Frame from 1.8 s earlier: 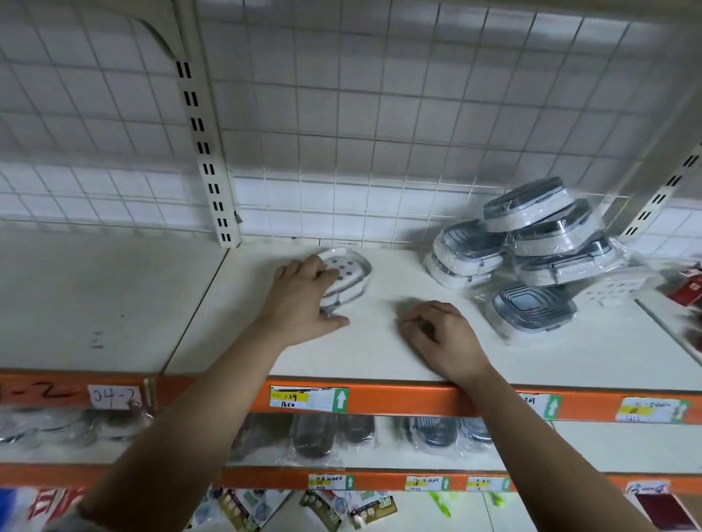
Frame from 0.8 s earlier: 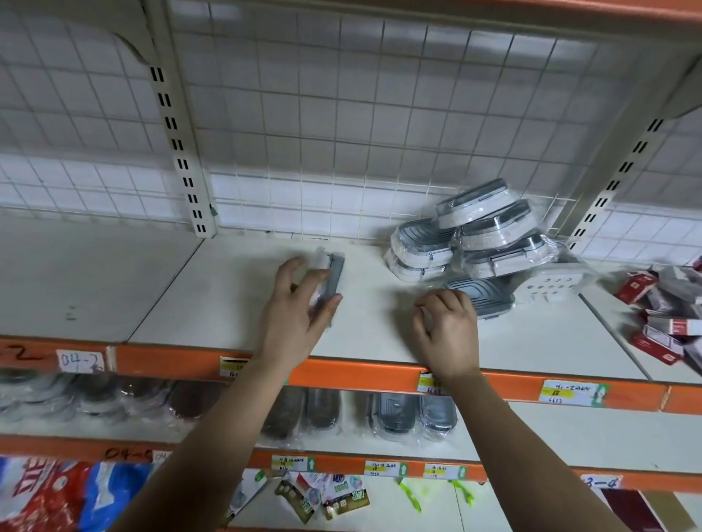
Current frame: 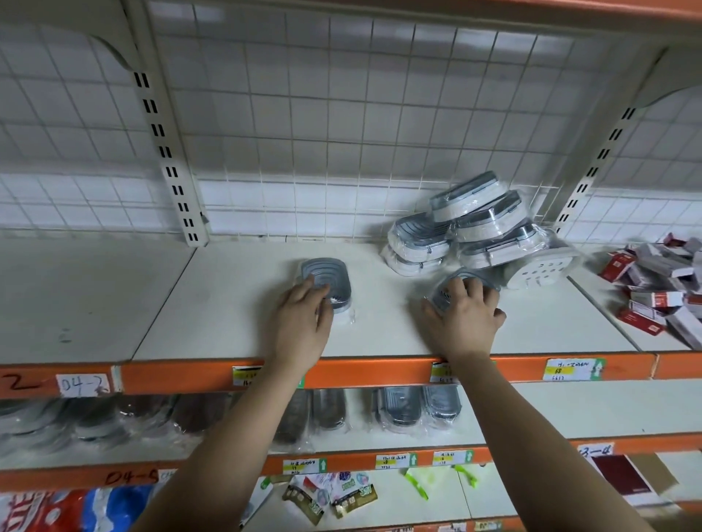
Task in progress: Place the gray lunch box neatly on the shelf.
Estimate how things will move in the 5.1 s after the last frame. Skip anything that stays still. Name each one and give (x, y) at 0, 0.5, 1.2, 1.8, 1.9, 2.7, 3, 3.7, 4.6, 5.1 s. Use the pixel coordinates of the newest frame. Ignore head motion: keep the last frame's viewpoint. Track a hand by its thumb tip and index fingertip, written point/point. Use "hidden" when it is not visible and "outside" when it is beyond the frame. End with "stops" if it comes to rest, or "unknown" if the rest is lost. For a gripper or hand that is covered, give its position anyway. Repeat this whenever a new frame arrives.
gray-lidded lunch box: (326, 284) (338, 295) (518, 420) (485, 465) (466, 451) (404, 351) (399, 351) (407, 365) hidden hidden
gray-lidded lunch box: (458, 292) (466, 298) (561, 387) (522, 449) (507, 441) (459, 407) (461, 405) (445, 404) (397, 354) (442, 388)
left hand: (326, 301)/(325, 286) (357, 314)/(333, 294) (519, 428)/(466, 400) (478, 489)/(451, 467) (459, 473)/(435, 455) (412, 355)/(393, 348) (406, 353)/(391, 350) (385, 427)/(372, 413) (379, 452)/(370, 438) (432, 476)/(415, 459)
right hand: (423, 301)/(447, 296) (446, 308)/(459, 294) (560, 430)/(559, 399) (520, 472)/(513, 448) (504, 461)/(498, 440) (454, 425)/(456, 409) (457, 421)/(458, 406) (437, 418)/(437, 402) (396, 370)/(395, 354) (461, 429)/(456, 413)

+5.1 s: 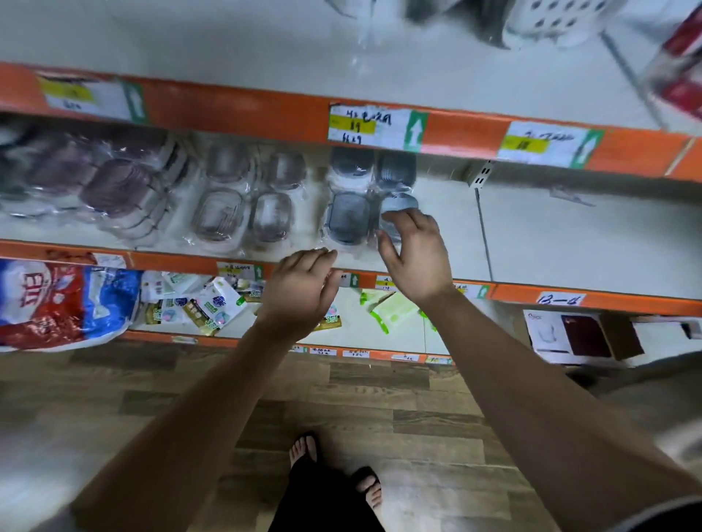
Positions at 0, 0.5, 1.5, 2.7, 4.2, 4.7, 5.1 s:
gray-lidded lunch box: outside outside outside outside (388, 16) (364, 226) (332, 223)
gray-lidded lunch box: outside outside outside (421, 5) (600, 60) (489, 240) (426, 226)
left hand: (333, 271)/(327, 260) (365, 213)/(351, 204) outside outside (406, 70)/(379, 42) (364, 258)/(349, 230) (340, 242)/(328, 227)
right hand: (384, 233)/(386, 219) (478, 199)/(471, 182) outside outside (585, 98)/(587, 71) (481, 264)/(484, 243) (418, 238)/(428, 229)

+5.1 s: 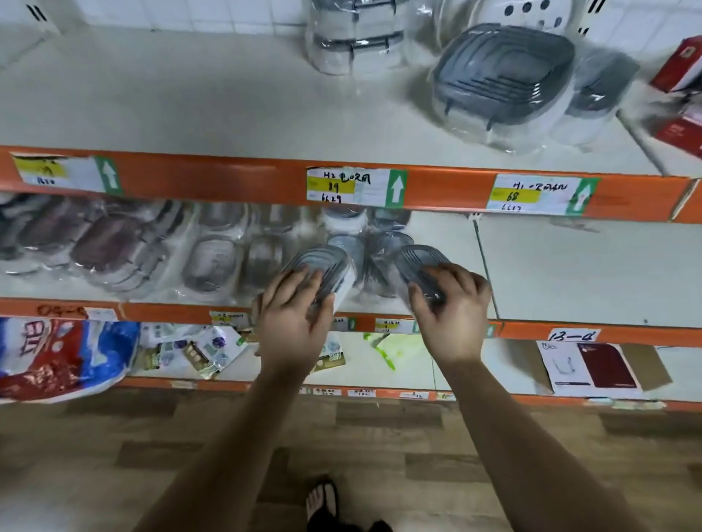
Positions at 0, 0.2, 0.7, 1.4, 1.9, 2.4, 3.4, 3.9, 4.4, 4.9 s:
gray-lidded lunch box: (319, 275) (325, 270) (328, 270) (332, 266) (344, 247) stops
gray-lidded lunch box: (420, 274) (407, 268) (401, 249) (384, 206) (392, 207) stops
gray-lidded lunch box: (503, 83) (503, 83) (503, 83) (503, 83) (503, 83) (503, 83) (484, 84) (492, 66) (493, 62) (531, 147)
gray-lidded lunch box: (356, 13) (356, 13) (356, 13) (356, 13) (356, 13) (356, 13) (356, 13) outside outside (354, 72)
left hand: (329, 295)/(318, 278) (336, 286)/(325, 273) (334, 292)/(328, 271) (338, 281)/(327, 266) (364, 266)/(352, 245) (370, 318)/(359, 313) (369, 91)/(365, 79) (354, 10)/outside (363, 0)/outside (370, 99)/(351, 54)
right hand: (414, 285)/(424, 273) (400, 279)/(410, 267) (402, 259)/(411, 248) (398, 223)/(402, 214) (422, 285)/(423, 277) (464, 316)/(461, 302) (477, 130)/(483, 76) (481, 72)/(502, 47) (489, 56)/(510, 46) (543, 156)/(560, 139)

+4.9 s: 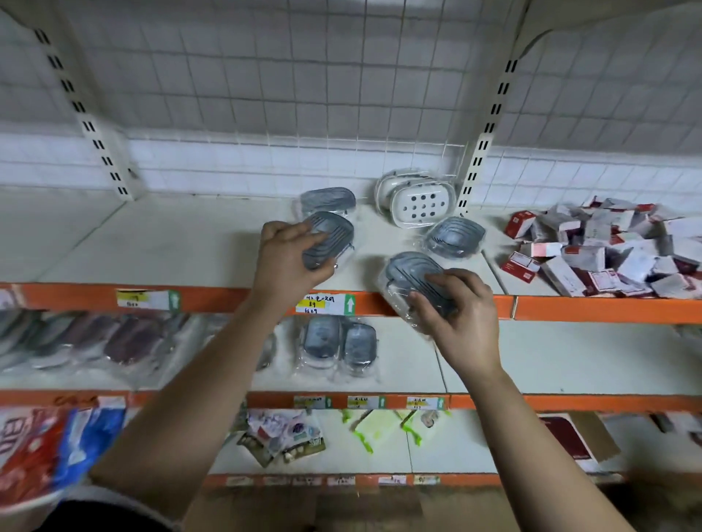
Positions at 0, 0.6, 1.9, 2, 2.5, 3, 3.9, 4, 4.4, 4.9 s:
gray-lidded lunch box: (416, 285) (409, 392) (358, 345) (364, 343) stops
gray-lidded lunch box: (325, 240) (313, 356) (305, 359) (309, 352) (325, 329) (322, 334) stops
left hand: (331, 263)/(322, 239) (324, 390)/(303, 360) (313, 374)/(297, 362) (319, 367)/(303, 354) (342, 348)/(326, 327) (332, 388)/(329, 381) (333, 272)/(333, 268) (331, 257)/(332, 251) (326, 220)/(325, 211) (327, 221)/(331, 202)
right hand: (413, 295)/(425, 284) (407, 400)/(419, 391) (377, 343)/(376, 340) (386, 352)/(385, 346) (395, 382)/(392, 380) (410, 391)/(406, 385) (431, 275)/(439, 260) (430, 260)/(443, 244) (419, 246)/(436, 240) (420, 251)/(444, 241)

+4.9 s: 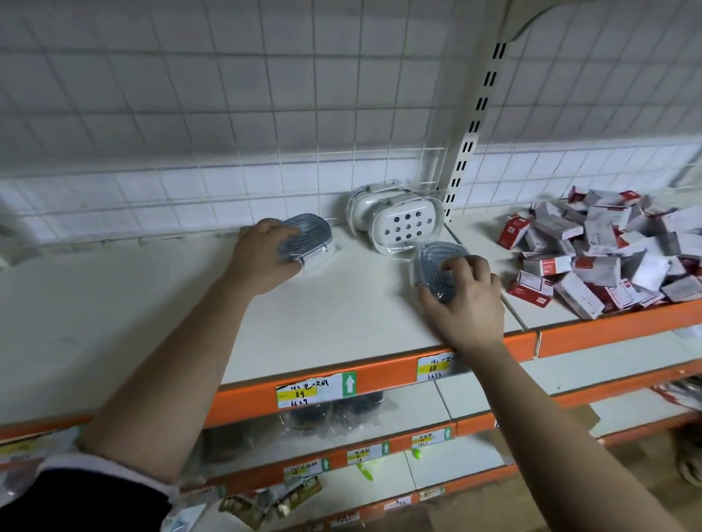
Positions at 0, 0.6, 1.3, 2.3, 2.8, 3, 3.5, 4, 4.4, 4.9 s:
gray-lidded lunch box: (303, 238) (331, 294) (331, 488) (299, 440) (309, 376) (310, 376) (321, 414) stops
gray-lidded lunch box: (441, 271) (455, 315) (445, 485) (359, 390) (368, 396) stops
left hand: (297, 266)/(296, 237) (342, 334)/(324, 293) outside/(321, 492) (318, 469)/(297, 444) (331, 398)/(308, 379) (328, 404)/(309, 380) (355, 472)/(346, 467) (399, 428)/(381, 426) (350, 322)/(338, 319) (332, 260)/(326, 265)
right hand: (418, 290)/(444, 272) (459, 341)/(470, 317) (446, 514)/(458, 484) (367, 403)/(371, 389) (405, 456)/(403, 440) (407, 464)/(406, 451) (444, 471)/(440, 455) (510, 410)/(500, 394) (457, 316)/(450, 298) (385, 217)/(392, 194)

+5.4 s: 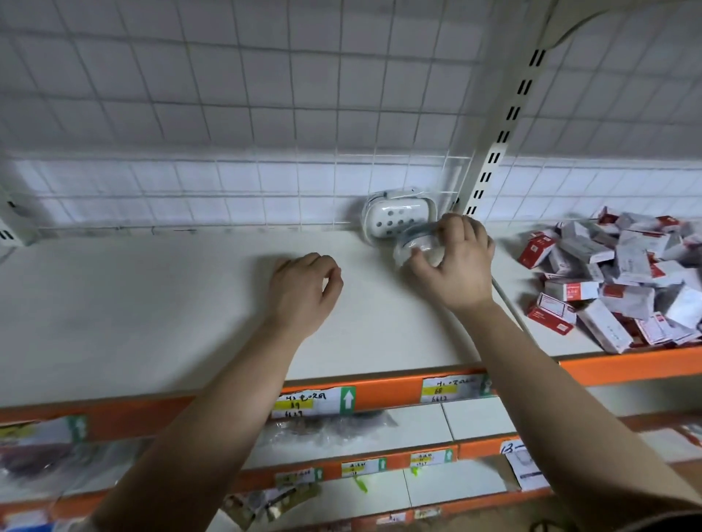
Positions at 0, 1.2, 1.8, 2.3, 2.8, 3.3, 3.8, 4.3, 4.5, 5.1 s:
gray-lidded lunch box: (423, 243) (459, 257) (457, 256) (468, 291) (514, 446) (419, 471) (366, 390) (367, 392) (366, 394) (369, 403)
gray-lidded lunch box: (397, 216) (401, 219) (378, 231) (374, 281) (396, 435) outside (296, 462) (293, 453) (292, 441) (315, 388)
left hand: (330, 270)/(328, 279) (375, 197)/(367, 201) (379, 257)/(360, 229) (372, 302)/(363, 281) (412, 464)/(382, 429) outside (321, 499)/(293, 482) (320, 477)/(292, 469) (321, 465)/(293, 455) (340, 404)/(318, 392)
right hand: (417, 249)/(437, 237) (433, 264)/(448, 257) (432, 269)/(448, 254) (461, 307)/(468, 283) (503, 503)/(516, 457) (408, 507)/(424, 481) (348, 403)/(369, 384) (354, 410)/(367, 387) (356, 420)/(366, 389) (378, 474)/(378, 454)

